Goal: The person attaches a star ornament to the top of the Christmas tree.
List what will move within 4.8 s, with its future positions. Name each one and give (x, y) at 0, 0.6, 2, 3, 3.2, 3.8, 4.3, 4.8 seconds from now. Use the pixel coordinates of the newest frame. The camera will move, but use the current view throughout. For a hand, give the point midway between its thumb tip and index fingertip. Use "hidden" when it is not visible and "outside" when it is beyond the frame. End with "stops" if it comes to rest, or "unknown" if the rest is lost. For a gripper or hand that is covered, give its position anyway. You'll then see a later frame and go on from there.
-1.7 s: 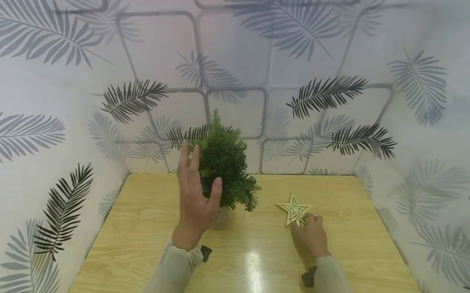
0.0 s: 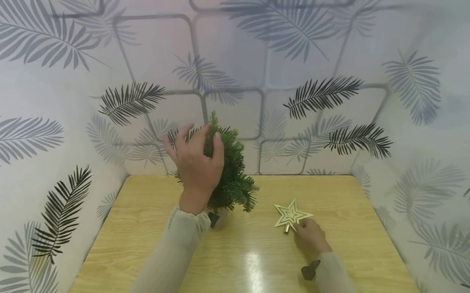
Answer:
gold star tree topper: (291, 215) (290, 212) (288, 171) (279, 135) (276, 127) (261, 106) (238, 87) (222, 78)
right hand: (294, 221) (293, 217) (288, 182) (281, 151) (279, 144) (264, 126) (247, 111) (233, 103)

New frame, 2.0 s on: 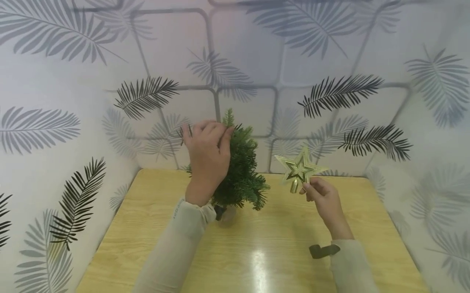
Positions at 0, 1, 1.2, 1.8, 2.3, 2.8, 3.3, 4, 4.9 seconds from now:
gold star tree topper: (300, 171) (293, 134) (290, 126) (276, 103) (254, 83) (238, 73) (234, 70) (230, 79) (229, 91)
right hand: (300, 182) (295, 150) (292, 143) (279, 124) (262, 107) (249, 99) (244, 97) (240, 105) (240, 112)

